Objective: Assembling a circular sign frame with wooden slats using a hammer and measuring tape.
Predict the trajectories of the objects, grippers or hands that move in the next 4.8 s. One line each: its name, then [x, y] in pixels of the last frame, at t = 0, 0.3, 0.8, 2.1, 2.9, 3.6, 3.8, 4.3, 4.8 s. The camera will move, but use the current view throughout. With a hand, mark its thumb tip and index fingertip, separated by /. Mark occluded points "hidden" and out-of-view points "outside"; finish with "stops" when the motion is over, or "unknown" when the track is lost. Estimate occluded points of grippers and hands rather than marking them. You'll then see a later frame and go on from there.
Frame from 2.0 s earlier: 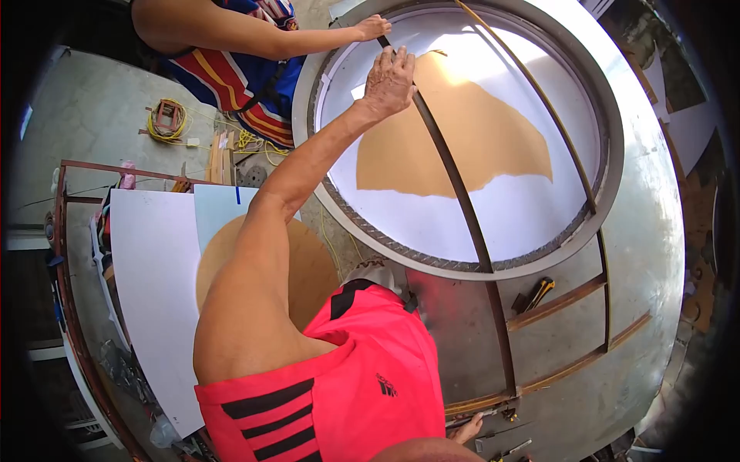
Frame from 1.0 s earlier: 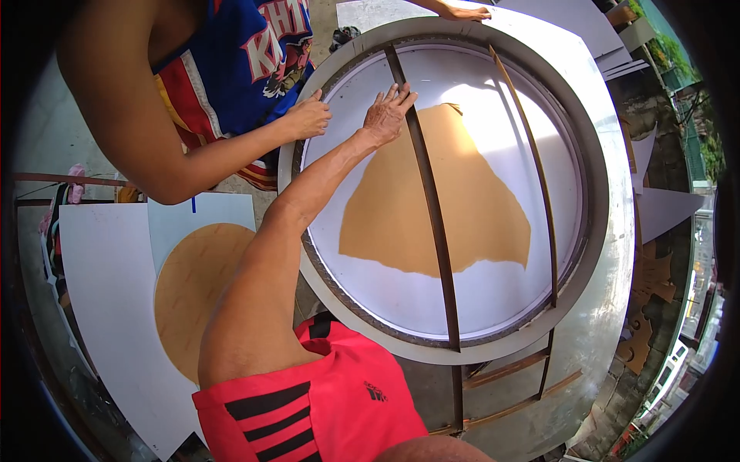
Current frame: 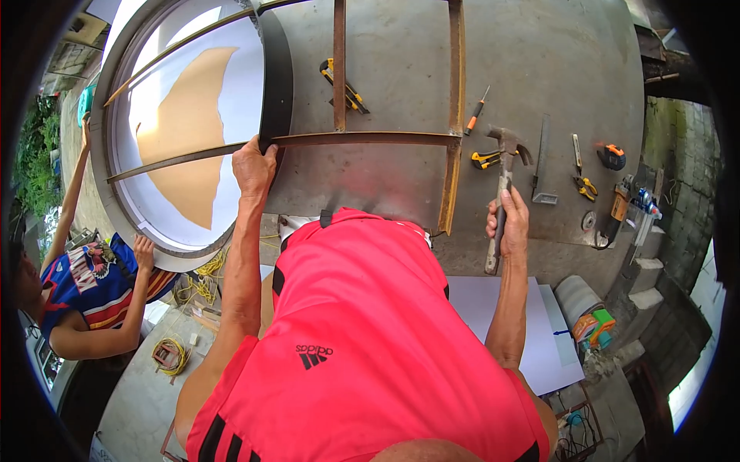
claw hammer: [504, 191] [485, 194] [480, 196] [408, 183] [486, 198] [493, 201] [534, 213] [492, 203] [484, 188]
right hand: [507, 191]/[499, 191] [486, 197]/[480, 186] [481, 206]/[484, 189] [429, 211]/[427, 182] [487, 202]/[490, 186] [495, 202]/[498, 184] [536, 206]/[537, 195] [493, 202]/[499, 184] [480, 198]/[488, 179]

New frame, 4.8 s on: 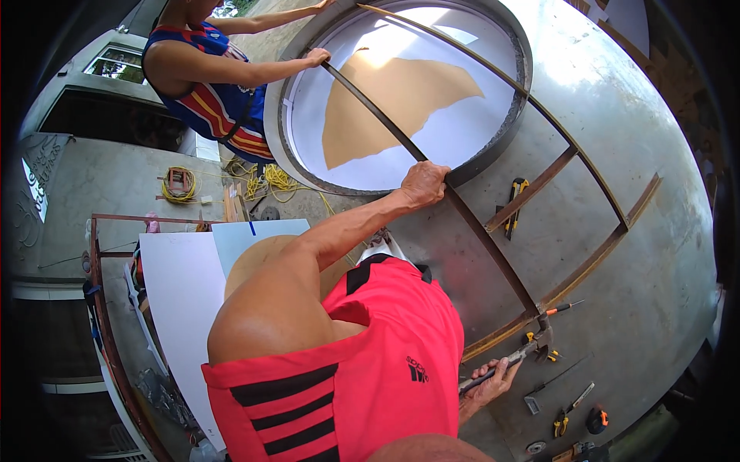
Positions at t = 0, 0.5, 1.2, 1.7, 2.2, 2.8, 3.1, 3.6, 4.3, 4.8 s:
claw hammer: [513, 358] [514, 357] [511, 359] [514, 373] [529, 395] [528, 395] [499, 374] [520, 396] [502, 352] [530, 398]
rusty ladder-shaped bar frame: [445, 187] [444, 188] [445, 187] [445, 187] [444, 187] [437, 178] stops
right hand: [505, 361]/[521, 356] [507, 360]/[521, 351] [504, 361]/[520, 355] [514, 369]/[527, 365] [531, 383]/[539, 382] [528, 400]/[535, 394] [510, 381]/[519, 378] [521, 389]/[531, 389] [508, 361]/[522, 355] [533, 396]/[543, 392]

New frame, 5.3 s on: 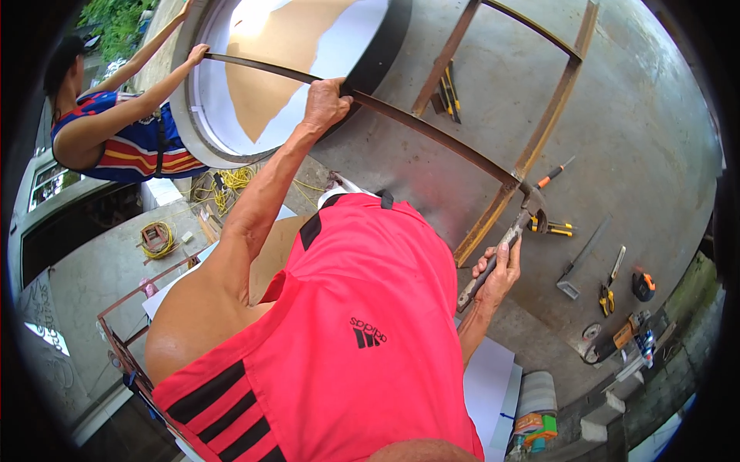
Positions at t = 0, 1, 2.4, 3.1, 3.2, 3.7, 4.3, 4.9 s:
claw hammer: [509, 240] [530, 266] [550, 255] [545, 256] [545, 254] [530, 250] [524, 253] [555, 255]
rusty ladder-shaped bar frame: [348, 94] [350, 93] [355, 94] [360, 98] [360, 97] [366, 103] [355, 96] [355, 96]
left hand: [351, 97]/[351, 85] [351, 95]/[349, 82] [268, 48]/[271, 52] [268, 51]/[272, 52] [267, 51]/[270, 53] [262, 53]/[265, 54] [296, 24]/[299, 29] outside
right hand: [508, 246]/[521, 233] [535, 267]/[549, 263] [541, 248]/[557, 255] [537, 248]/[545, 255] [537, 246]/[543, 252] [523, 245]/[524, 251] [522, 243]/[525, 248] [552, 245]/[551, 250]

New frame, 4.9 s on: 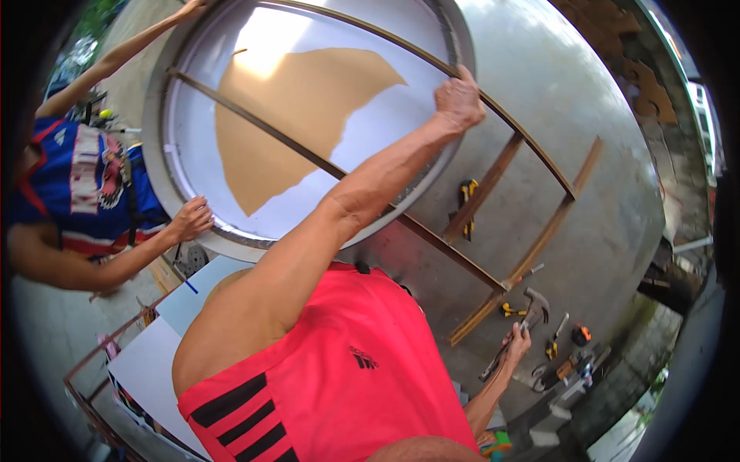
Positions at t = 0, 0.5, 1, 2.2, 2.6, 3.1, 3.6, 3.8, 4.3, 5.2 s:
claw hammer: [519, 330] [604, 209] [601, 184] [592, 190] [594, 146] [592, 168] [606, 173] [591, 169] [587, 149] [585, 158]
rusty ladder-shaped bar frame: [393, 213] [398, 214] [406, 224] [410, 230] [403, 227] [405, 229] stops
left hand: [474, 99]/[460, 75] [475, 86]/[463, 74] [480, 95]/[468, 79] [490, 98]/[470, 76] [483, 101]/[469, 81] [483, 100]/[469, 80] [484, 100]/[470, 78] [483, 99]/[468, 75] [486, 101]/[472, 78] [493, 107]/[475, 81]
right hand: [518, 324]/[516, 326] [603, 220]/[608, 199] [596, 180]/[590, 168] [588, 191]/[584, 180] [589, 147]/[579, 127] [594, 169]/[581, 147] [606, 180]/[601, 163] [591, 170]/[585, 155] [582, 147]/[572, 136] [584, 161]/[578, 153]

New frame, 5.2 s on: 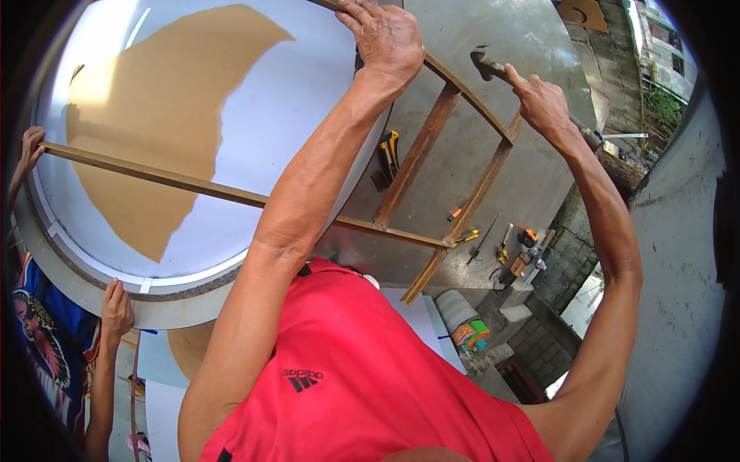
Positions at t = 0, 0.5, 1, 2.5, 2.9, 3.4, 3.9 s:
claw hammer: [526, 90] [524, 98] [535, 110] [543, 141] [567, 205] [545, 151] [548, 170]
rusty ladder-shaped bar frame: [335, 221] [347, 223] [354, 220] [332, 227] stops
left hand: [408, 41]/[380, 10] [401, 28]/[381, 11] [403, 26]/[381, 11] [407, 49]/[381, 16] [409, 48]/[379, 14] [401, 49]/[380, 19] [406, 56]/[381, 21]
right hand: [526, 94]/[517, 84] [520, 101]/[513, 86] [527, 112]/[525, 109] [545, 148]/[532, 127] [566, 199]/[559, 190] [548, 161]/[543, 133] [551, 174]/[541, 149]

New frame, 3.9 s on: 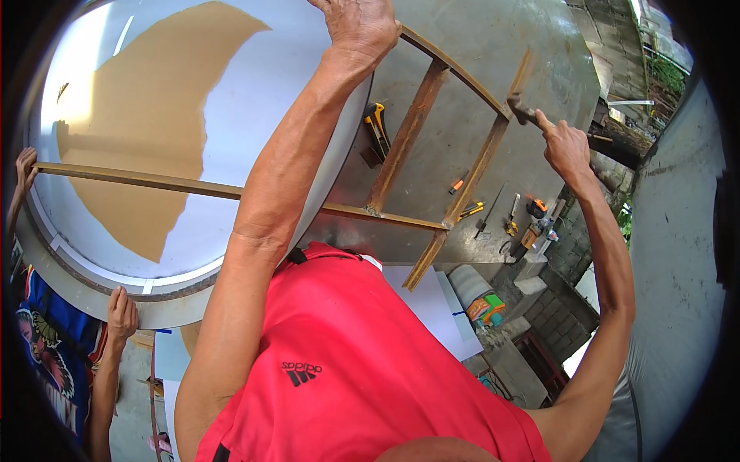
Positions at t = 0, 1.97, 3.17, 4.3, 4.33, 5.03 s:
claw hammer: [552, 133] [490, 178] stops
rusty ladder-shaped bar frame: [323, 208] [295, 195] [305, 188] [287, 191] [287, 192] [279, 190]
left hand: [380, 21]/outside [348, 175]/[313, 146] [138, 109]/[134, 135] [304, 141]/[267, 118] [324, 152]/[280, 119] [344, 111]/[302, 102]
right hand: [554, 137]/[541, 110] [462, 195]/[433, 187] [470, 190]/[450, 183] [472, 201]/[440, 195] [473, 202]/[442, 195] [463, 194]/[437, 195]

